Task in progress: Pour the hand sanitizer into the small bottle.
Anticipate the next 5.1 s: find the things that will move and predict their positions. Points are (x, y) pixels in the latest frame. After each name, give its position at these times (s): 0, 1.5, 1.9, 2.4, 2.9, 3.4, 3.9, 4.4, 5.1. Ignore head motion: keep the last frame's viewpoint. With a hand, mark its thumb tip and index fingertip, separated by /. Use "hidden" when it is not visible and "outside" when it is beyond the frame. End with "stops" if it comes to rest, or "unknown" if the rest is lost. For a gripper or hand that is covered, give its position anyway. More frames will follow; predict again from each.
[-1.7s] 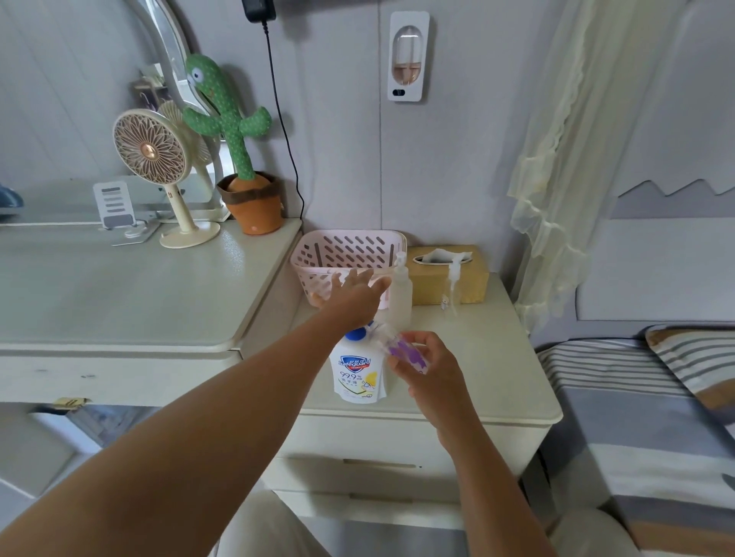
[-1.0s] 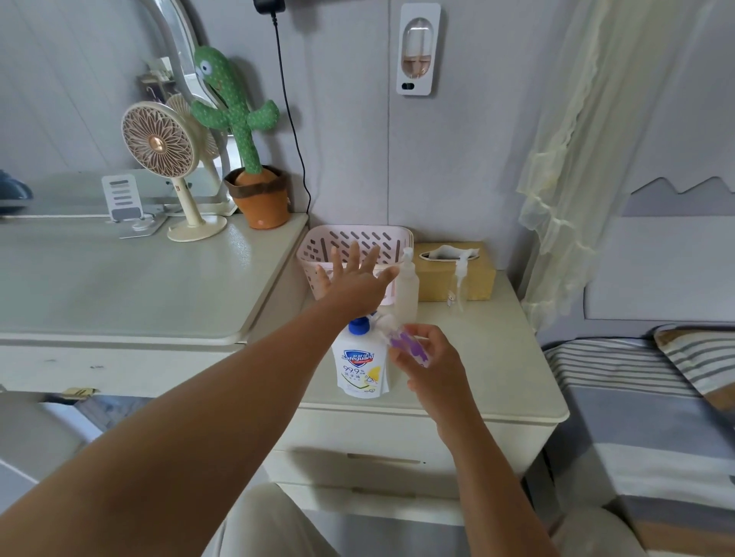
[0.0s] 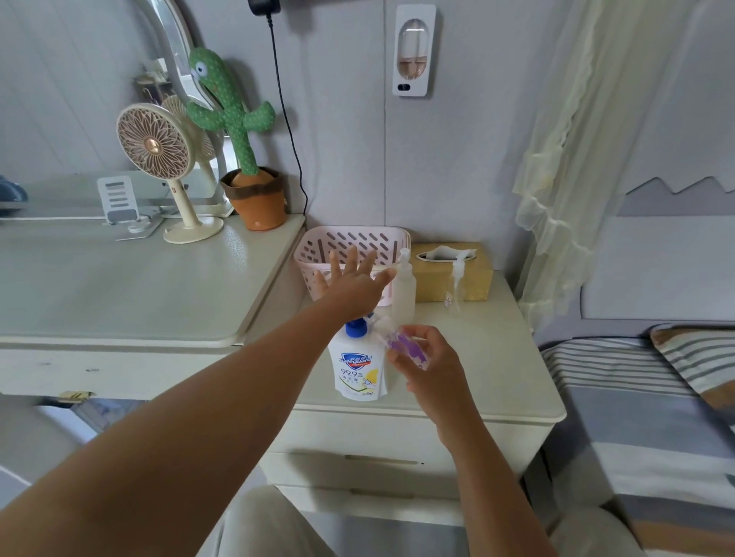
left hand: (388, 268)/(372, 247) (389, 266)/(372, 246) (388, 269)/(371, 245) (387, 272)/(375, 250) (388, 273)/(378, 251) (386, 272)/(376, 250) (385, 271)/(373, 249) (388, 273)/(385, 253) (386, 275)/(382, 258)

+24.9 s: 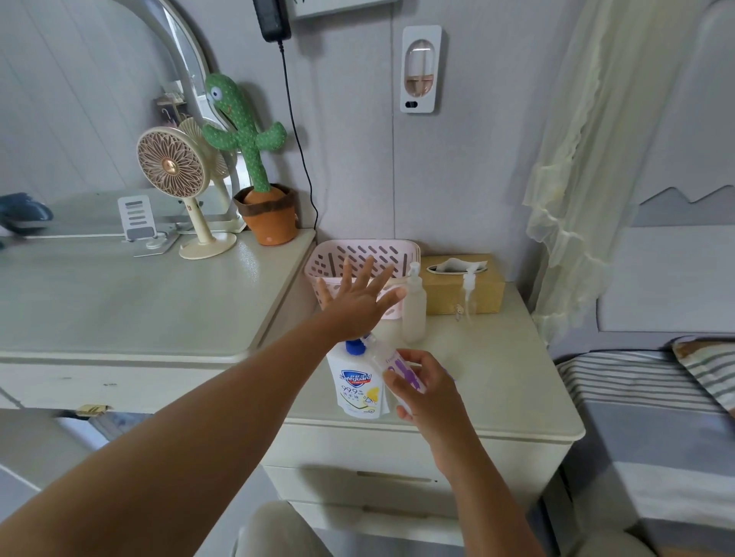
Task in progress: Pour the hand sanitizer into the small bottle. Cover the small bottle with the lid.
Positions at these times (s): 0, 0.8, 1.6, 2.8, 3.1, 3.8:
small clear bottle with purple label: (396, 369) (393, 372) (392, 370) (389, 372) (389, 359) (438, 343)
white pump bottle of hand sanitizer: (357, 381) (354, 382) (356, 382) (351, 380) (337, 363) (329, 354)
left hand: (399, 290)/(392, 263) (393, 297)/(389, 273) (394, 293)/(388, 275) (388, 290)/(386, 269) (376, 272)/(369, 244) (432, 317)/(419, 334)
right hand: (385, 367)/(395, 352) (380, 377)/(391, 359) (380, 375)/(391, 356) (376, 374)/(387, 354) (377, 357)/(388, 340) (430, 344)/(442, 317)

